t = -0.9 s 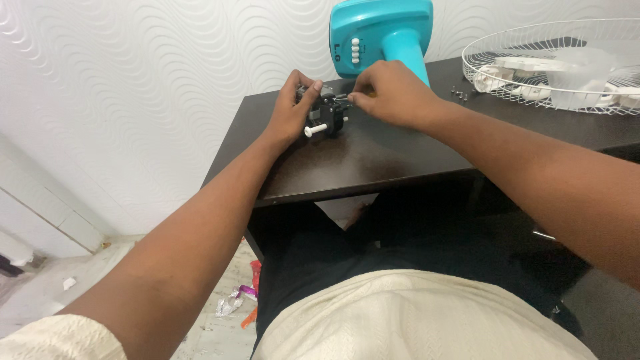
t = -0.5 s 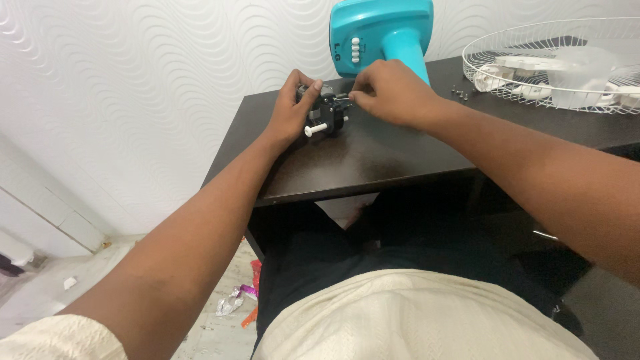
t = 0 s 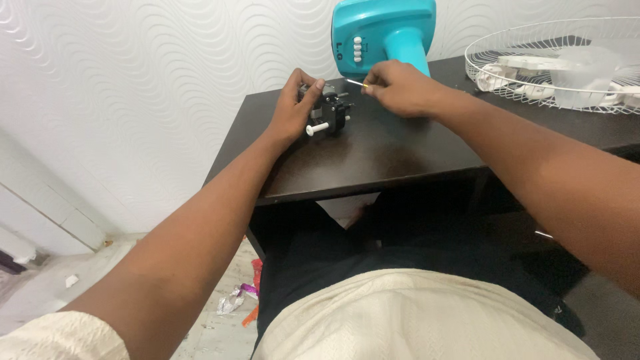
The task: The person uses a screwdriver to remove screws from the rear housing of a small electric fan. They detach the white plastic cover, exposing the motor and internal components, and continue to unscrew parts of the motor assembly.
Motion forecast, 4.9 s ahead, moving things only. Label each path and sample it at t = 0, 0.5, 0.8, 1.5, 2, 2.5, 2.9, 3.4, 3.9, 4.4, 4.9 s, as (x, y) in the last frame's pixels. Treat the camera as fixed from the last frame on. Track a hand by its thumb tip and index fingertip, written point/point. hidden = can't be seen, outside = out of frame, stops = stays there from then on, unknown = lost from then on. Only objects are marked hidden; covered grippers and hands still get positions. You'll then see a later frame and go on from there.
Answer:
small yellow-handled screwdriver: (364, 85) (350, 81) (365, 72) (497, 37) (458, 73) (460, 56) (373, 79) (350, 96) (346, 97) (341, 96) (350, 95)
right hand: (362, 94)/(366, 93) (333, 97)/(348, 102) (347, 90)/(356, 92) (473, 63)/(480, 56) (465, 90)/(458, 89) (461, 76)/(455, 60) (387, 82)/(380, 75) (357, 93)/(352, 94) (348, 96)/(353, 105) (361, 103)/(346, 95) (354, 98)/(346, 95)

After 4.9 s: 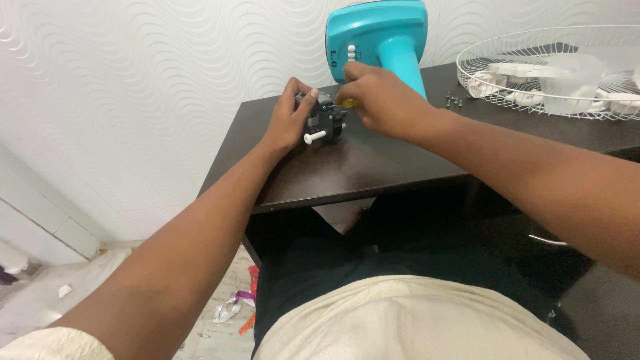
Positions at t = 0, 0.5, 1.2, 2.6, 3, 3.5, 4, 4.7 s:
right hand: (347, 107)/(340, 103) (342, 111)/(345, 101) (343, 108)/(346, 98) (341, 101)/(354, 97) (339, 99)/(348, 97) (344, 93)/(348, 90) (343, 101)/(348, 100) (338, 105)/(347, 100)

